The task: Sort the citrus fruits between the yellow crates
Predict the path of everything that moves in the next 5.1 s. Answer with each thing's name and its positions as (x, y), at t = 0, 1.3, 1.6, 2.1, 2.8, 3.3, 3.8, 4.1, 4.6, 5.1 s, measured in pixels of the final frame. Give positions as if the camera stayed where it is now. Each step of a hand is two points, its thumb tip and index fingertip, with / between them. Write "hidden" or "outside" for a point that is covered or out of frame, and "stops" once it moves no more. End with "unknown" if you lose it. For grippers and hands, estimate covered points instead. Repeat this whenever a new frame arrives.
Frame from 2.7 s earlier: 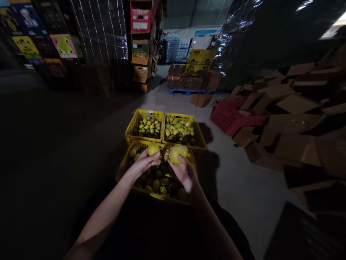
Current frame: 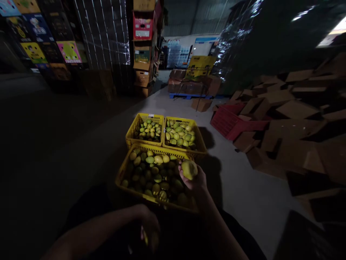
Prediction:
large yellow-green lemon: (189, 170) (165, 180) hidden hidden hidden hidden hidden hidden hidden hidden
oval yellow lemon: hidden hidden hidden hidden hidden (133, 163) (117, 153) (116, 151) (135, 151) (153, 158)
left hand: (165, 237)/(164, 230) (133, 160)/(134, 159) (135, 162)/(135, 163) (139, 169)/(135, 168) (140, 162)/(137, 163) (131, 157)/(137, 155) (116, 145)/(120, 146) (115, 143)/(119, 145) (132, 145)/(137, 143) (150, 147)/(159, 146)
right hand: (191, 164)/(188, 160) (176, 163)/(171, 161) (174, 170)/(166, 169) (163, 181)/(162, 182) (149, 178)/(153, 180) (155, 152)/(156, 153) (159, 165)/(160, 159) (155, 162)/(156, 159) (154, 158)/(157, 154) (167, 154)/(167, 151)

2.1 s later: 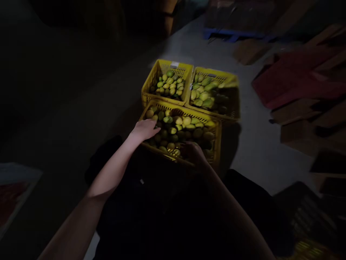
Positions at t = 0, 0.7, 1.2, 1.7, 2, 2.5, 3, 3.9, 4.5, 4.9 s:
oval yellow lemon: hidden hidden (155, 122) (138, 110) (136, 108) (158, 109) (183, 120) (185, 118) (186, 123) (186, 124)
round yellow lemon: hidden (185, 121) (185, 121) (178, 121) (179, 120) (182, 119) (203, 124) (199, 126) (203, 130) (203, 128)
left hand: (161, 129)/(156, 128) (163, 122)/(159, 123) (152, 116)/(160, 114) (135, 100)/(141, 101) (134, 97)/(140, 99) (155, 101)/(163, 98) (182, 105)/(197, 104) (181, 106)/(191, 102) (189, 106)/(192, 110) (191, 107)/(196, 106)
right hand: (183, 143)/(181, 144) (167, 138)/(170, 140) (183, 112)/(183, 114) (178, 127)/(180, 121) (174, 124)/(175, 121) (181, 120)/(184, 115) (208, 116)/(206, 111) (207, 114)/(204, 114) (210, 115)/(209, 117) (210, 115)/(209, 115)

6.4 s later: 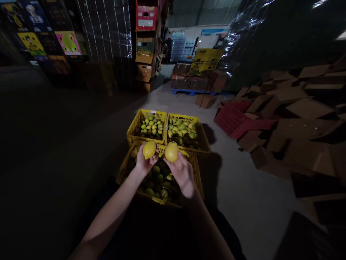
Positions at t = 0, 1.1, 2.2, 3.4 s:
oval yellow lemon: (149, 149) (149, 151) (158, 148) (152, 161)
round yellow lemon: (172, 152) (174, 156) (171, 152) (171, 163)
left hand: (146, 143)/(155, 145) (147, 141)/(156, 148) (162, 154)/(156, 142) (154, 145)/(161, 153)
right hand: (178, 151)/(173, 147) (179, 149)/(171, 153) (164, 156)/(177, 148) (176, 150)/(167, 155)

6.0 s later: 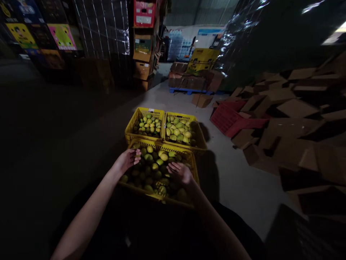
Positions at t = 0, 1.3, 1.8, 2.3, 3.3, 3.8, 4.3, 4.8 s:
large greenish lemon: hidden hidden (164, 161) (195, 153) (224, 163) (210, 166) (219, 158) (205, 169)
left hand: (135, 152)/(139, 151) (143, 143)/(147, 144) (146, 143)/(149, 144) (164, 170)/(162, 172) (168, 175)/(167, 168) (169, 182)/(166, 170) unknown
right hand: (179, 161)/(179, 160) (169, 162)/(169, 160) (165, 155)/(169, 159) (204, 151)/(196, 149) (232, 158)/(224, 157) (215, 160)/(210, 160) (232, 151)/(216, 152) (198, 170)/(205, 161)

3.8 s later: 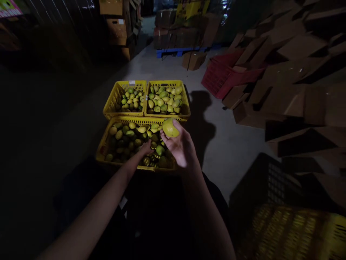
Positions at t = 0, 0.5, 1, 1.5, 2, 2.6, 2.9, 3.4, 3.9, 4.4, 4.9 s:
large greenish lemon: (171, 128) (177, 117) (164, 132) (147, 122) (138, 116) (137, 119) (139, 118) (139, 119) (137, 111) stops
small yellow lemon: hidden hidden (141, 129) (133, 121) (123, 118) (121, 120) (119, 120) (123, 119) (119, 114) (120, 113) (122, 111)
right hand: (175, 119)/(172, 122) (189, 105)/(176, 112) (156, 134)/(166, 123) (136, 128)/(144, 116) (130, 112)/(135, 108) (141, 111)/(135, 114) (143, 109)/(138, 114) (139, 109)/(137, 115) (130, 117)/(141, 105) (137, 115)/(140, 109) (141, 113)/(144, 109)

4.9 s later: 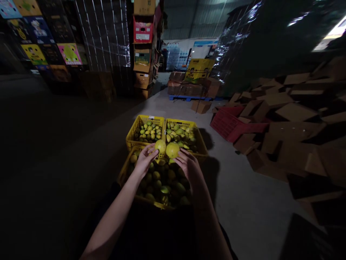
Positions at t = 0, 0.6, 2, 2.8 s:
small yellow lemon: (160, 147) (158, 149) (156, 151) (154, 153)
left hand: (158, 151)/(155, 145) (162, 152)/(161, 151) (163, 158)/(159, 144) (151, 145)/(161, 153)
right hand: (179, 152)/(179, 149) (176, 151)/(174, 150) (166, 161)/(171, 146) (177, 148)/(167, 151)

